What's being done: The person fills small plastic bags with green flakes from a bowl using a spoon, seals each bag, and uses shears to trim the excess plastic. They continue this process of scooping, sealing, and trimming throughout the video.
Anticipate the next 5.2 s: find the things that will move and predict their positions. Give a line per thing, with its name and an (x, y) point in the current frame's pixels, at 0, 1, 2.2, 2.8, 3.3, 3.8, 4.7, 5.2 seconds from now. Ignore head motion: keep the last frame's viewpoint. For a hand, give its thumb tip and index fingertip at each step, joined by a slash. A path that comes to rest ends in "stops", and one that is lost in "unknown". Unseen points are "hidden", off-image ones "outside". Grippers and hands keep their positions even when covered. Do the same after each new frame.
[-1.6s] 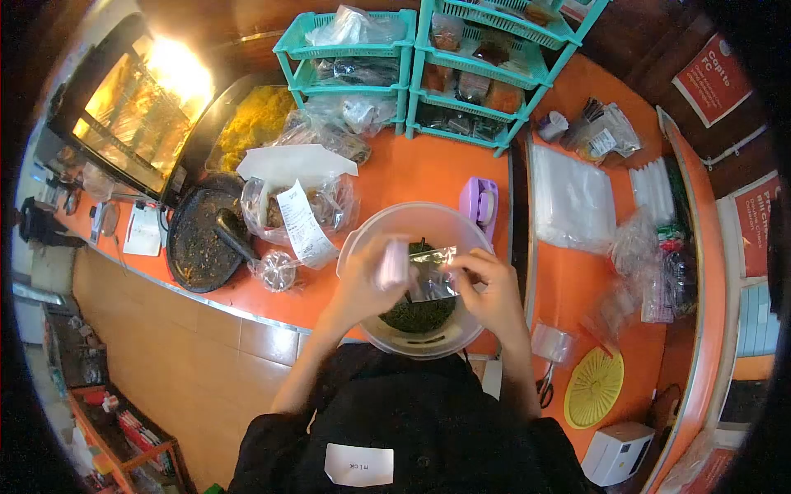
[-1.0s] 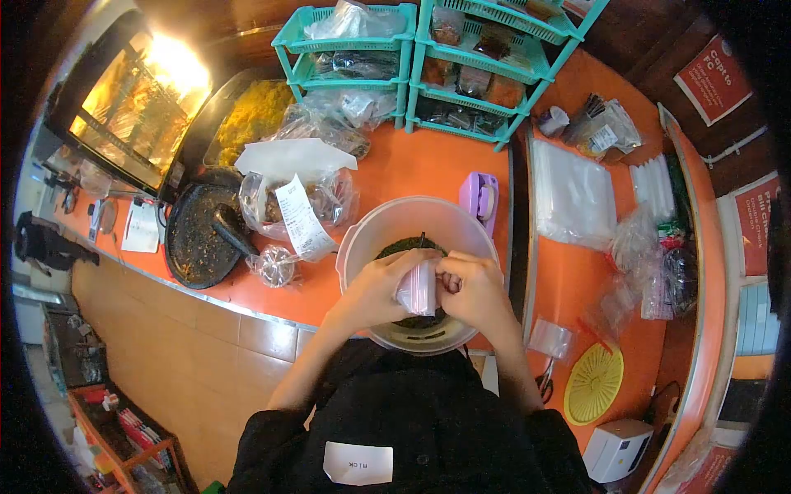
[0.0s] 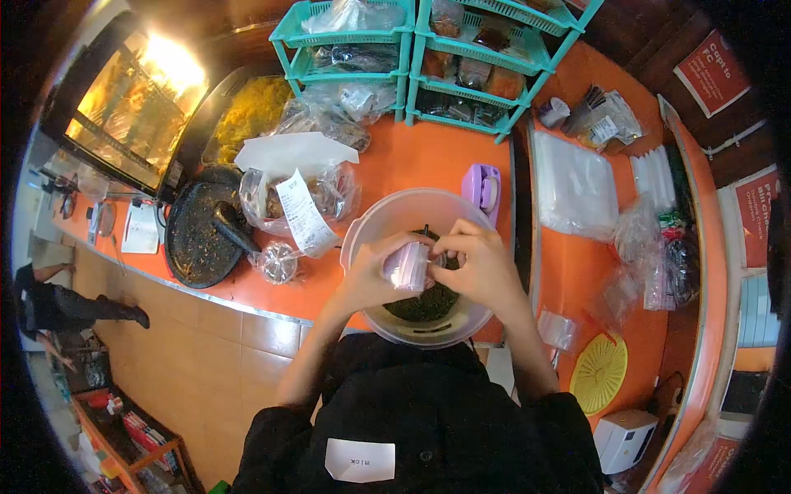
stack of small clear zip bags: (407, 267) (360, 214) (407, 239) (384, 230) (378, 246) (385, 250) (378, 251) (370, 249)
small clear zip bag: (431, 262) (388, 213) (422, 252) (409, 247) (423, 251) (419, 250) (420, 256) (432, 176)
small metal spoon: (426, 230) hidden (448, 225) hidden hidden hidden hidden hidden
left hand: (425, 286)/(427, 244) (397, 226)/(387, 191) (427, 263)/(418, 229) (423, 248)/(402, 221) (388, 248)/(388, 231) (388, 260)/(389, 231) (392, 255)/(391, 233) (362, 234)/(392, 222)
right hand: (435, 265)/(438, 254) (409, 277)/(394, 276) (481, 234)/(476, 222) (423, 246)/(428, 221) (444, 235)/(449, 233) (429, 243)/(437, 238) (447, 246)/(455, 245) (430, 215)/(435, 196)

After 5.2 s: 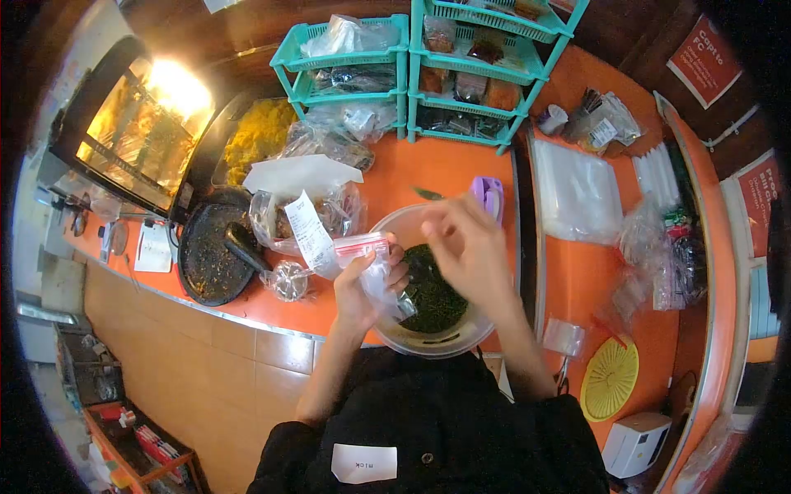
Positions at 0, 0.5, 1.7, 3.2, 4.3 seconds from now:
stack of small clear zip bags: (373, 266) (396, 295) (395, 280) (355, 384) (334, 416)
small clear zip bag: hidden hidden (420, 255) (353, 361) (337, 400)
left hand: (365, 252)/(393, 239) (385, 269)/(417, 239) (426, 264)/(420, 274) (379, 369)/(336, 344) (364, 401)/(321, 390)
right hand: (428, 231)/(432, 213) (411, 260)/(405, 249) (423, 272)/(430, 273) (353, 368)/(367, 359) (437, 281)/(441, 272)

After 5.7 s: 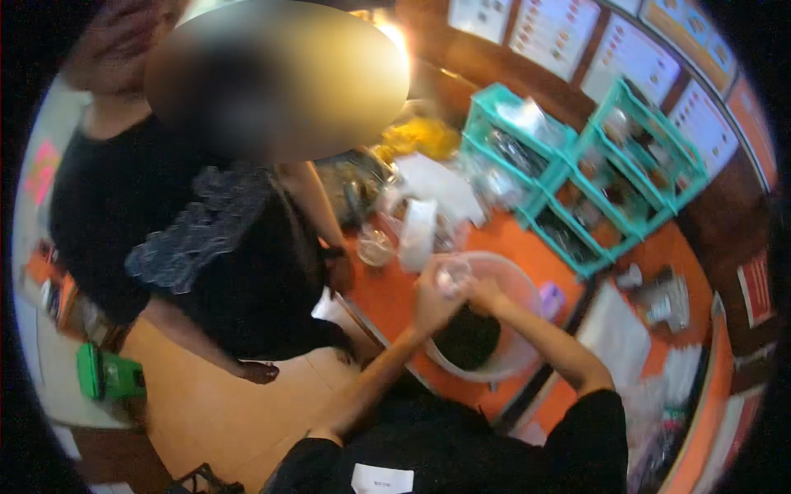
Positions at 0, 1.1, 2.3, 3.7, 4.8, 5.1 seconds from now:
stack of small clear zip bags: (450, 280) (446, 286) (483, 304) (478, 309) (475, 318) (470, 310)
small clear zip bag: (460, 270) (446, 285) (478, 295) (483, 308) (476, 314) (478, 313)
left hand: (470, 282)/(457, 264) (475, 287)/(463, 264) (494, 314)/(486, 289) (482, 304)/(490, 300) (487, 309)/(486, 306) (475, 306)/(481, 299)
right hand: (468, 297)/(463, 290) (460, 322)/(460, 322) (515, 307)/(517, 297) (516, 314)/(520, 311) (495, 318)/(503, 314) (509, 320)/(515, 318)

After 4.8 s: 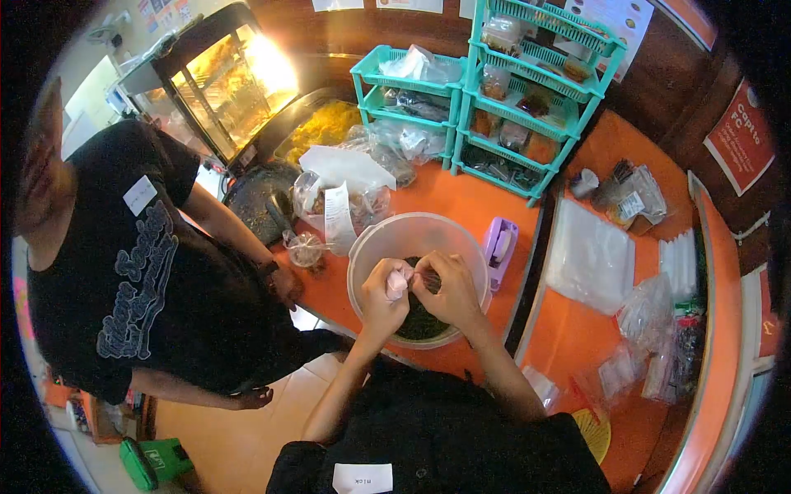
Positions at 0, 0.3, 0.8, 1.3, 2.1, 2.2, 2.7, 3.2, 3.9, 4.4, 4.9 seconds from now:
stack of small clear zip bags: (397, 285) (387, 280) (393, 284) (382, 277) (380, 282) (385, 282) (377, 278) (390, 286) (393, 278) (417, 280) (403, 272)
small clear zip bag: (414, 278) (415, 277) (412, 279) (407, 278) (470, 207) (466, 215) stops
small clear zip bag: hidden hidden hidden hidden hidden hidden hidden hidden (412, 280) (436, 279) (423, 262)
left hand: (406, 272)/(403, 270) (393, 274)/(393, 265) (402, 274)/(401, 270) (385, 275)/(388, 263) (387, 267)/(392, 256) (386, 267)/(395, 253) (376, 255)/(380, 251) (381, 246)/(399, 250) (403, 271)/(408, 278) (427, 279)/(422, 282) (416, 261)/(403, 250)
right hand: (415, 279)/(422, 272) (430, 276)/(437, 272) (418, 278)/(422, 270) (423, 278)/(430, 274) (481, 192)/(491, 189) (453, 214)/(463, 207) (440, 241)/(440, 243) (402, 278)/(403, 270) (428, 275)/(429, 276) (428, 284)/(427, 283) (440, 253)/(450, 252)

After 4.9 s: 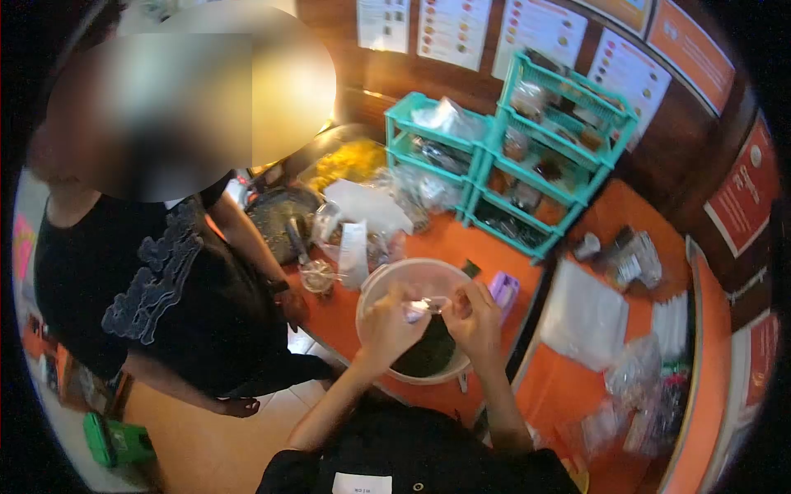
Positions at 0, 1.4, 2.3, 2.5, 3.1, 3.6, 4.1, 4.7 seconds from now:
stack of small clear zip bags: (413, 311) (392, 298) (376, 281) (377, 281) (381, 284) (412, 305) (397, 301) (383, 301)
small clear zip bag: (433, 305) (406, 284) (385, 269) (386, 270) (392, 277) (419, 301) (414, 302) (419, 306)
small metal spoon: hidden hidden (414, 304) (418, 304) (434, 305) (430, 290) hidden hidden
left hand: (426, 303)/(416, 291) (418, 294)/(406, 271) (399, 270)/(392, 260) (400, 271)/(393, 262) (408, 285)/(399, 268) (425, 321)/(418, 294) (422, 300)/(414, 294) (407, 291)/(406, 291)
right hand: (449, 299)/(457, 299) (454, 285)/(452, 284) (424, 324)/(420, 319) (412, 326)/(411, 323) (447, 303)/(444, 301) (450, 302)/(450, 293) (420, 305)/(426, 286) (439, 298)/(443, 295)

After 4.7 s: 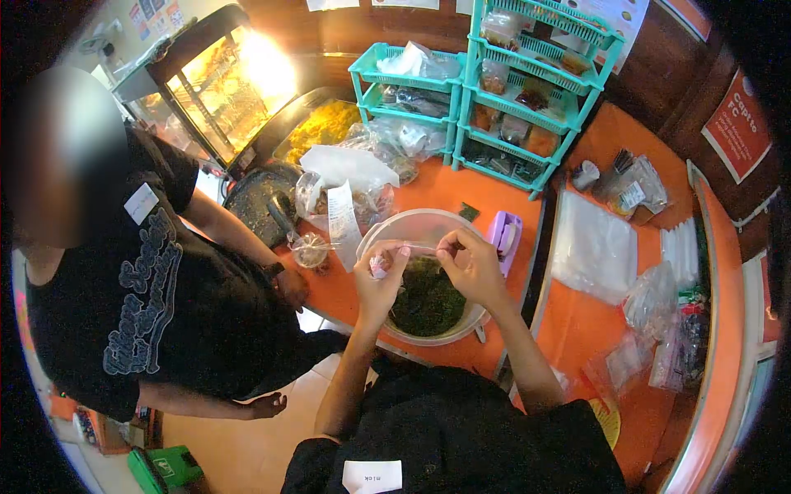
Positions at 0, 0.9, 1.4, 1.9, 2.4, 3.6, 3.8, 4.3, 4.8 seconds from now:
stack of small clear zip bags: (381, 264) (385, 266) (362, 266) (376, 269) (389, 277) (401, 290) (392, 280) (389, 284) (373, 288)
small clear zip bag: (420, 263) (414, 263) (397, 264) (418, 272) (469, 191) (471, 200) stops
small clear zip bag: hidden hidden hidden hidden hidden hidden (409, 279) (406, 281) (439, 280)
left hand: (404, 249)/(403, 248) (408, 255)/(408, 254) (376, 248)/(380, 249) (389, 251)/(394, 253) (391, 252)/(397, 248) (384, 267)/(393, 263) (380, 263)/(392, 261) (372, 264)/(388, 264) (364, 252)/(378, 258)
right hand: (441, 251)/(444, 247) (418, 257)/(425, 255) (446, 271)/(449, 267) (428, 267)/(430, 269) (449, 228)/(453, 211) (433, 310)/(442, 296) (401, 317)/(410, 299) (409, 300)/(411, 292) (444, 263)/(447, 264)

